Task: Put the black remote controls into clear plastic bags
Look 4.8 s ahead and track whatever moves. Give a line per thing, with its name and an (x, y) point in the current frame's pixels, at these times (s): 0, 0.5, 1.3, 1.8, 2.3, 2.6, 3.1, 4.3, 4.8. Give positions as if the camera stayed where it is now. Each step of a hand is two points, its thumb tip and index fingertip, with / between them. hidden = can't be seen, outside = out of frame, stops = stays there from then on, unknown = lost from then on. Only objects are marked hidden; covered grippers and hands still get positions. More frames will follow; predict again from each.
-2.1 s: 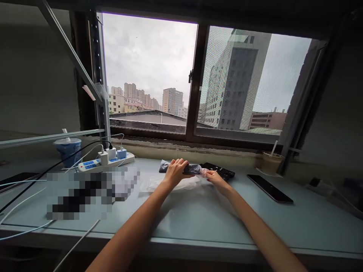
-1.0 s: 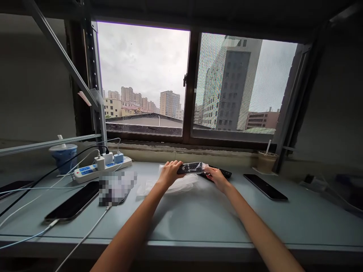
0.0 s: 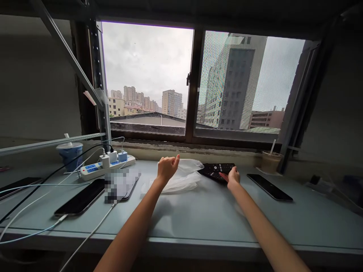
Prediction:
black remote control: (219, 168) (219, 168) (209, 169) (201, 169) (204, 168) (206, 168) (206, 161) (204, 156) (210, 155)
clear plastic bag: (185, 165) (182, 177) (174, 171) (162, 166) (165, 163) (171, 167) (175, 171) stops
stack of clear plastic bags: (172, 184) (172, 184) (158, 181) (150, 177) (153, 176) stops
left hand: (179, 156)/(174, 169) (175, 172)/(178, 172) (180, 174)/(174, 170) (171, 166)/(163, 165) (167, 164)/(168, 158) (172, 168)/(180, 167) (185, 172)/(184, 170) (189, 178)/(189, 171) (185, 171)/(185, 166)
right hand: (234, 167)/(230, 167) (237, 169)/(235, 170) (224, 166)/(223, 165) (210, 167)/(212, 167) (209, 168)/(215, 167) (210, 168)/(213, 165) (208, 167)/(206, 158) (218, 165)/(205, 163) (216, 158)/(219, 154)

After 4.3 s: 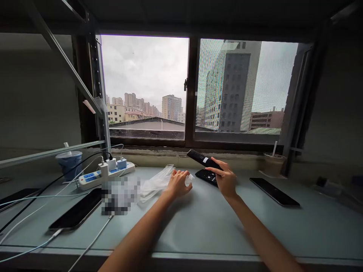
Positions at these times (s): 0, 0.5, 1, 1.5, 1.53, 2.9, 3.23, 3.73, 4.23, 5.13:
black remote control: (205, 161) (210, 160) (212, 170) (204, 174) (203, 175) (202, 169) (200, 172) (198, 170) (193, 171) (185, 174)
clear plastic bag: (178, 179) (176, 177) (176, 175) (175, 179) (175, 179) (191, 173) (194, 174) (196, 171) (192, 171) (190, 174)
left hand: (190, 184)/(190, 177) (186, 178)/(186, 172) (187, 177)/(189, 170) (191, 182)/(192, 178) (191, 182)/(192, 178) (194, 178)/(188, 173) (194, 180)/(188, 178) (195, 178)/(191, 172) (195, 178)/(192, 167) (200, 182)/(198, 167)
right hand: (219, 170)/(206, 169) (216, 163)/(220, 159) (225, 165)/(223, 164) (213, 165)/(212, 167) (212, 165)/(210, 168) (219, 163)/(209, 162) (216, 163)/(204, 164) (214, 162)/(210, 169) (209, 167)/(208, 169) (203, 174)/(205, 176)

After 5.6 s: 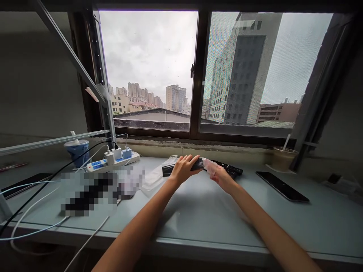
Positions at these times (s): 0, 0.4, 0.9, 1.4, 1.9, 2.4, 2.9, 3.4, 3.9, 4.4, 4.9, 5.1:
black remote control: (183, 167) (190, 176) (195, 180) (201, 184) (207, 178) (207, 180) (196, 176) (186, 172) (192, 173) stops
clear plastic bag: (193, 165) (196, 174) (203, 178) (206, 183) (212, 177) (211, 180) (201, 176) (193, 171) (197, 172) stops
black remote control: hidden (216, 169) (216, 169) (216, 169) (216, 169) (216, 169) (228, 171) (223, 171) (229, 168) (230, 164) (226, 167) (226, 170)
clear plastic bag: hidden hidden hidden hidden hidden hidden hidden hidden (163, 164) (163, 165) (167, 157) (171, 156)
left hand: (202, 169)/(199, 156) (206, 179)/(202, 172) (201, 184)/(202, 172) (196, 185)/(193, 183) (203, 183)/(203, 180) (197, 181)/(197, 180) (196, 176)/(198, 175) (187, 171)/(189, 170) (167, 166)/(165, 167) (168, 166)/(163, 163) (169, 159)/(167, 150) (174, 159)/(175, 150)
right hand: (207, 164)/(205, 162) (204, 168)/(204, 170) (216, 165)/(217, 164) (217, 171)/(218, 167) (223, 170)/(222, 167) (230, 170)/(226, 168) (225, 170)/(225, 170) (223, 174)/(226, 168) (225, 171)/(225, 165) (220, 163)/(222, 162) (219, 163)/(220, 164) (218, 164)/(219, 165)

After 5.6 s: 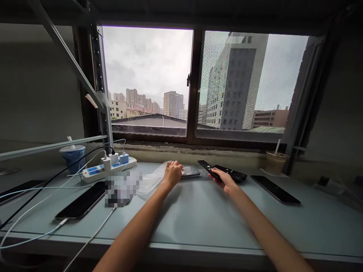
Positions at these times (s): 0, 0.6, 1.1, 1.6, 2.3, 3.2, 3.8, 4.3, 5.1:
black remote control: (211, 171) (214, 166) (207, 162) (209, 161) (217, 164) (204, 172) (193, 176) (195, 174) (198, 166)
clear plastic bag: (170, 171) (172, 174) (168, 174) (170, 175) (170, 174) (170, 176) (170, 174) (174, 173) (190, 169)
left hand: (180, 170)/(182, 172) (187, 176)/(190, 170) (183, 171)/(184, 173) (186, 171)/(185, 167) (186, 172)/(187, 168) (192, 178)/(192, 175) (195, 177)/(192, 174) (198, 182)/(196, 171) (193, 173)/(188, 168)
right hand: (211, 170)/(213, 168) (215, 169)/(216, 163) (217, 167)/(207, 165) (221, 168)/(210, 163) (228, 162)/(229, 159) (215, 161)/(214, 164) (196, 176)/(197, 171) (199, 173)/(197, 166) (214, 162)/(212, 165)

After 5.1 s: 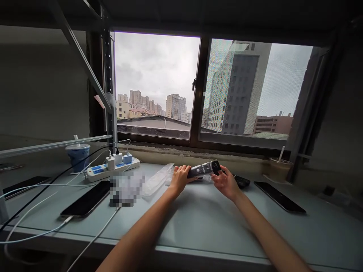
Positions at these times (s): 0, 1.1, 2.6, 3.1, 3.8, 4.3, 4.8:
black remote control: (202, 169) (192, 176) (192, 184) stops
clear plastic bag: (193, 172) (200, 176) (199, 183) stops
left hand: (196, 176)/(191, 171) (201, 180)/(201, 171) (199, 183)/(195, 177) stops
right hand: (218, 166)/(216, 169) (205, 177)/(203, 175) (210, 181)/(210, 180) (216, 175)/(215, 175) (223, 183)/(225, 178) (225, 181)/(225, 179) (221, 181)/(225, 178)

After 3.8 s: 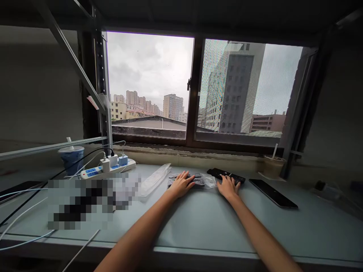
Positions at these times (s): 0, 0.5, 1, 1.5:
left hand: (195, 183)/(194, 176) (195, 185)/(195, 177) (194, 183)/(194, 178) (164, 174)/(161, 175)

